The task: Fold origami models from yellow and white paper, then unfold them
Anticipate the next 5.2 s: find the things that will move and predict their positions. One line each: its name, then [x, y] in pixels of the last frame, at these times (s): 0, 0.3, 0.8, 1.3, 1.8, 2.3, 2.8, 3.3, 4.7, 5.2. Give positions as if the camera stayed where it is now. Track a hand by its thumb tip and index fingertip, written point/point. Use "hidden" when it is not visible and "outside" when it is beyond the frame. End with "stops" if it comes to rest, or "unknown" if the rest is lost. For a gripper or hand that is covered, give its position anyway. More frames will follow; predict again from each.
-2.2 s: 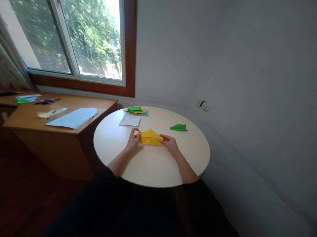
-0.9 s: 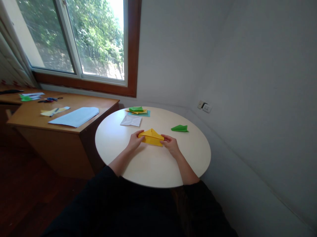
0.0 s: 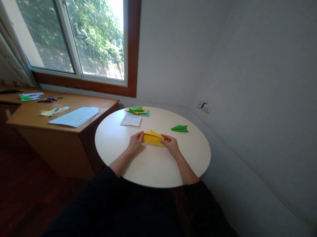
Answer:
right hand: [159, 140]/[160, 135] [160, 139]/[161, 135] [160, 139]/[160, 134] [161, 138]/[159, 135] [162, 139]/[159, 134] [163, 138]/[165, 137] [162, 138]/[163, 143] [161, 139]/[159, 139] stops

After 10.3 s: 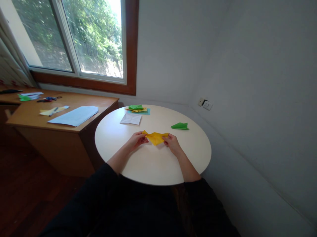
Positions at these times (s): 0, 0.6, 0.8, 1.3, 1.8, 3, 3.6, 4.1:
right hand: [162, 137]/[163, 137] [164, 137]/[165, 136] [164, 137]/[164, 136] [164, 137]/[165, 136] [164, 135]/[165, 135] [164, 135]/[168, 134] [164, 135]/[163, 134] [163, 136]/[162, 135]

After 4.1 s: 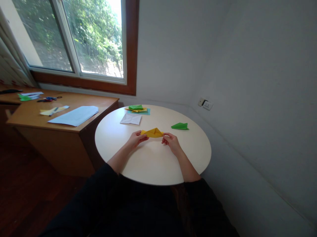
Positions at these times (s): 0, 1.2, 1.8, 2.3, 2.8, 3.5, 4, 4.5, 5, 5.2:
left hand: [148, 135]/[147, 134] [147, 134]/[148, 135] [148, 135]/[148, 137] [146, 136]/[147, 137] [147, 137]/[147, 135] [150, 141]/[149, 139] [148, 138]/[148, 139] [147, 139]/[150, 134] [150, 141]/[153, 134] [150, 139]/[150, 133]
right hand: [163, 136]/[162, 135] [164, 135]/[163, 134] [163, 135]/[164, 135] [163, 136]/[165, 135] [164, 136]/[168, 129] [164, 137]/[167, 130] [163, 137]/[163, 131] [163, 136]/[164, 126] [162, 136]/[162, 125] [160, 138]/[159, 126]

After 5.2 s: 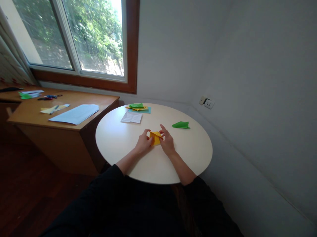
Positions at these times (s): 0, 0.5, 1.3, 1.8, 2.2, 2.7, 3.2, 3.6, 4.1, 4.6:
right hand: [161, 137]/[160, 125] [162, 136]/[160, 126] [159, 139]/[155, 130] [160, 141]/[153, 132] [157, 140]/[150, 133] [158, 143]/[151, 133] [158, 140]/[152, 133] [161, 139]/[155, 132] stops

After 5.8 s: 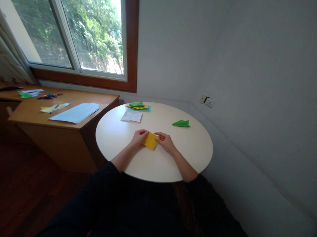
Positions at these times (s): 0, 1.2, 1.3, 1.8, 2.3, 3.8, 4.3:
yellow origami paper: [151, 141] [156, 133] stops
right hand: [155, 139]/[153, 134] [163, 134]/[161, 131] [163, 134]/[161, 131] [161, 135]/[160, 132] [161, 135]/[160, 133] [161, 132]/[160, 133] [161, 132]/[161, 132]

